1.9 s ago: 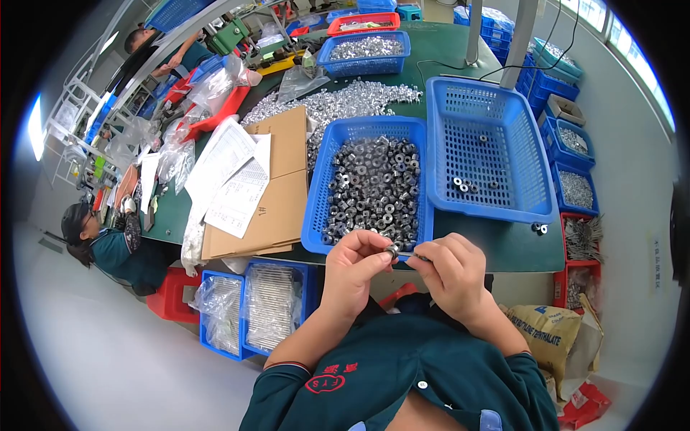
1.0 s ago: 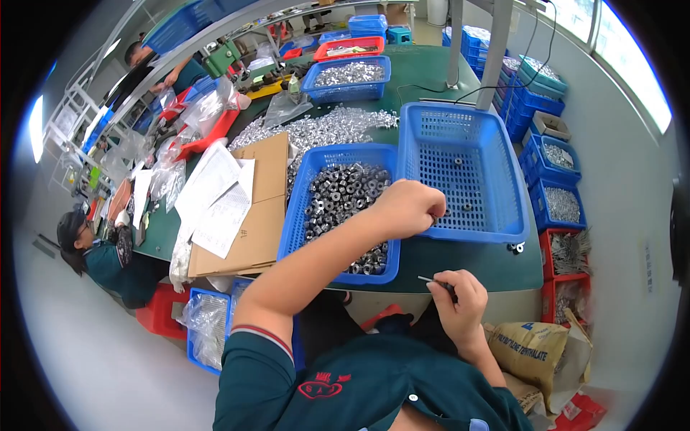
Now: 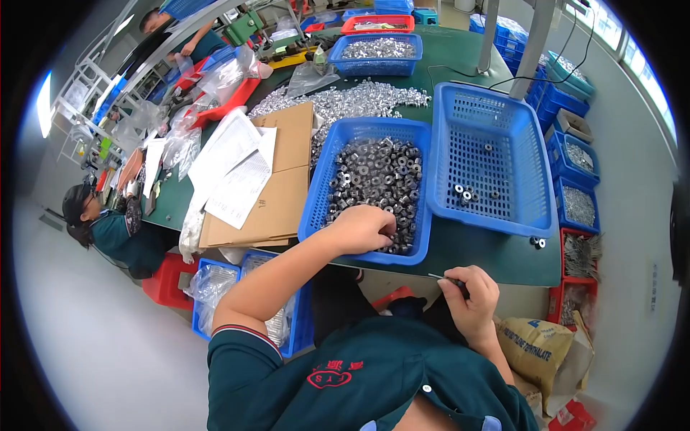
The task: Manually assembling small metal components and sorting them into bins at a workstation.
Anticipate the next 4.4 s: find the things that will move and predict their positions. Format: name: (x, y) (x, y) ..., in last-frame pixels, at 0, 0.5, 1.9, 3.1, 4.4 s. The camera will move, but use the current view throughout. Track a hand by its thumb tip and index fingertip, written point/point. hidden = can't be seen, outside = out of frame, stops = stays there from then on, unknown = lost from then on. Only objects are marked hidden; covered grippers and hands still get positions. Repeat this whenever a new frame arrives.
small dark-handled hex driver: (450, 280) (443, 276) (411, 267) (410, 269) (448, 284)
small metal collar: (389, 238) (388, 231) (386, 260) (395, 265) hidden
left hand: (387, 245)/(388, 234) (382, 235)/(391, 226) (381, 266)/(385, 240) (387, 268)/(409, 236) (378, 207)/(379, 199)
right hand: (443, 280)/(451, 275) (436, 276)/(443, 271) (406, 267)/(415, 262) (417, 271)/(421, 263) (439, 284)/(446, 280)

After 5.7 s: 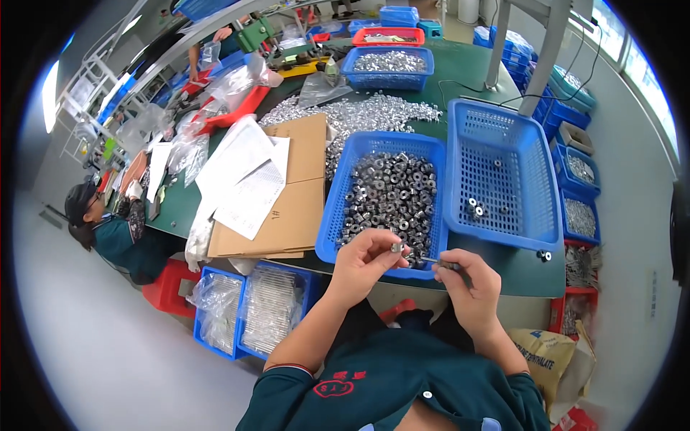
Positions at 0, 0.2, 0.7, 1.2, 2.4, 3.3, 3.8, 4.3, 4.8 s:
small dark-handled hex driver: (443, 264) (431, 267) (435, 271) (443, 276) (500, 286) (468, 289) (465, 292) (460, 282) (440, 277)
small metal collar: (397, 248) (401, 261) (407, 265) (409, 264) hidden hidden hidden hidden hidden
small metal collar: hidden hidden hidden hidden hidden hidden hidden (413, 248) (411, 270)
left hand: (395, 253)/(396, 239) (399, 266)/(401, 253) (405, 272)/(407, 260) (405, 271)/(408, 256) (471, 216)/(473, 210) (399, 224)/(403, 215) (401, 231)/(400, 225) (409, 255)/(412, 241) (409, 278)/(412, 265)
right hand: (439, 269)/(443, 257) (428, 272)/(432, 261) (431, 274)/(436, 267) (433, 276)/(444, 273) (493, 284)/(498, 282) (461, 290)/(469, 287) (458, 290)/(466, 289) (449, 282)/(459, 278) (432, 279)/(441, 273)

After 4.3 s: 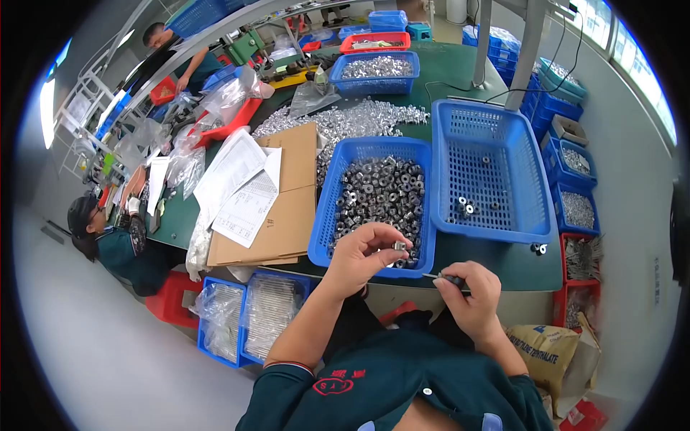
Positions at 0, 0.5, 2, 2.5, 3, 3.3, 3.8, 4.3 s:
small dark-handled hex driver: (447, 278) (427, 274) (421, 275) (486, 278) (475, 287) (460, 289) (450, 282) (418, 264)
small metal collar: (400, 247) (400, 269) (399, 270) (468, 210) hidden hidden hidden hidden
small metal collar: hidden hidden hidden hidden hidden hidden (393, 222) (394, 260)
left hand: (396, 254)/(399, 240) (398, 277)/(400, 264) (397, 274)/(399, 266) (452, 210)/(455, 209) (414, 210)/(413, 207) (399, 240)/(407, 233) (394, 230)/(396, 218) (393, 264)/(390, 252)
right hand: (437, 279)/(446, 274) (419, 276)/(427, 269) (416, 278)/(425, 274) (479, 275)/(486, 280) (466, 285)/(475, 288) (454, 288)/(461, 288) (440, 283)/(450, 282) (408, 266)/(420, 263)

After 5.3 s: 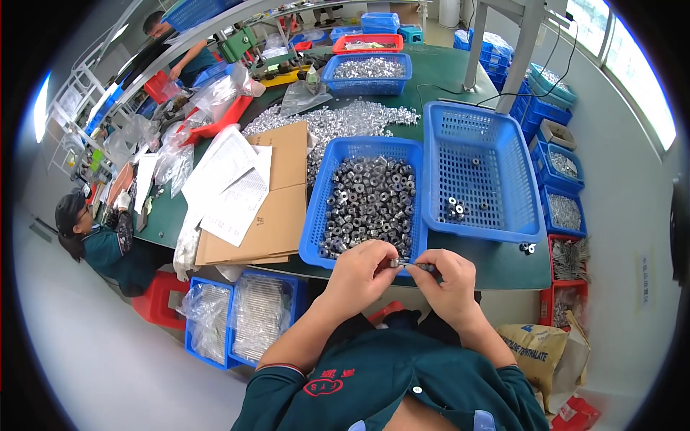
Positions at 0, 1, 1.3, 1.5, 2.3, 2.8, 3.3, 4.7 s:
small dark-handled hex driver: (423, 266) (474, 284) (471, 285) (458, 285) (447, 287) (415, 263) (417, 271) (440, 258)
small metal collar: hidden hidden hidden hidden (393, 223) (389, 259) (390, 268) (411, 259)
left hand: (397, 269)/(393, 257) (431, 208)/(434, 205) (415, 198)/(410, 194) (386, 228)/(382, 220) (391, 230)/(391, 220) (388, 266)/(387, 253) (390, 275)/(389, 263) (411, 267)/(410, 256)
right hand: (411, 269)/(421, 263) (464, 282)/(475, 280) (462, 284)/(471, 281) (450, 285)/(458, 282) (438, 288)/(447, 282) (411, 267)/(418, 258) (409, 272)/(418, 267) (428, 259)/(439, 260)

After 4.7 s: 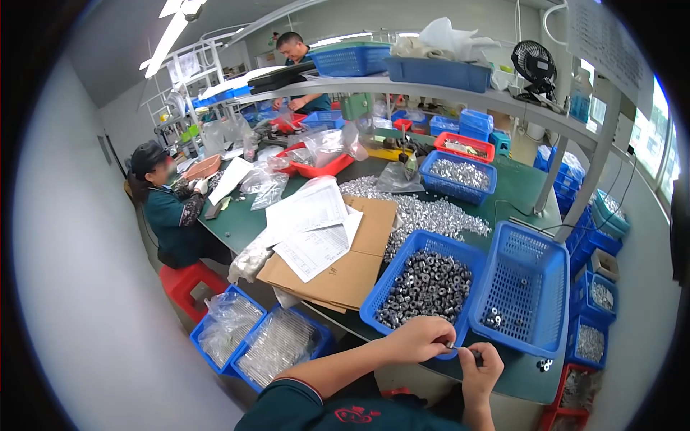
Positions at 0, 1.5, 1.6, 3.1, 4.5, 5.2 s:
small dark-handled hex driver: (470, 351) (466, 370) (465, 372) (439, 352) (439, 349) (441, 347)
left hand: (446, 351)/(448, 342) (426, 327)/(430, 319) (427, 326)/(430, 319) (417, 348)/(426, 339) (421, 353)/(429, 342) (419, 353)/(431, 343)
right hand: (460, 349)/(469, 353) (461, 367)/(465, 371) (462, 367)/(465, 372) (436, 356)/(440, 350) (436, 348)/(437, 345) (434, 348)/(438, 347)

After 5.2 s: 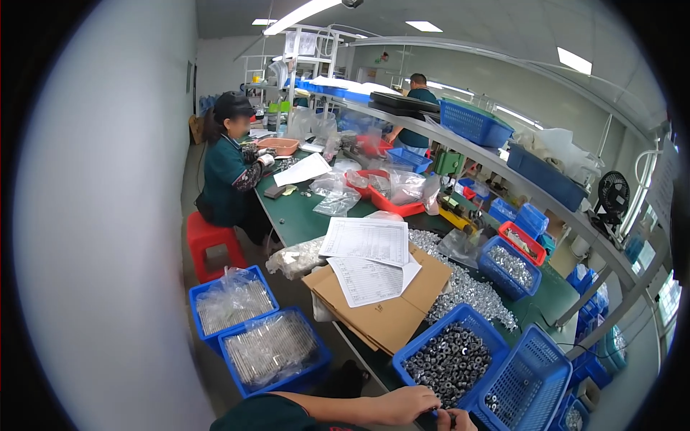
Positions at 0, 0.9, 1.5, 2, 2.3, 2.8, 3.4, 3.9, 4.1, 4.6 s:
small dark-handled hex driver: (447, 414) outside outside outside outside (446, 412) (443, 416) (446, 423) (446, 418) (435, 418)
small metal collar: hidden hidden hidden hidden (442, 365) (428, 393) (429, 402) (434, 410) (424, 400) hidden
left hand: (423, 412)/(436, 407) (491, 407)/(496, 403) (430, 378)/(438, 373) (434, 379)/(440, 381) (439, 371)/(446, 361) (421, 395)/(431, 385) (422, 405)/(434, 399) (423, 412)/(446, 393) (417, 402)/(435, 385) (414, 408)/(441, 389)
right hand: (441, 412)/(445, 413) outside outside outside outside (439, 415)/(447, 406) (439, 415)/(441, 418) (441, 420)/(444, 422) (439, 416)/(444, 415) (429, 424)/(435, 418)

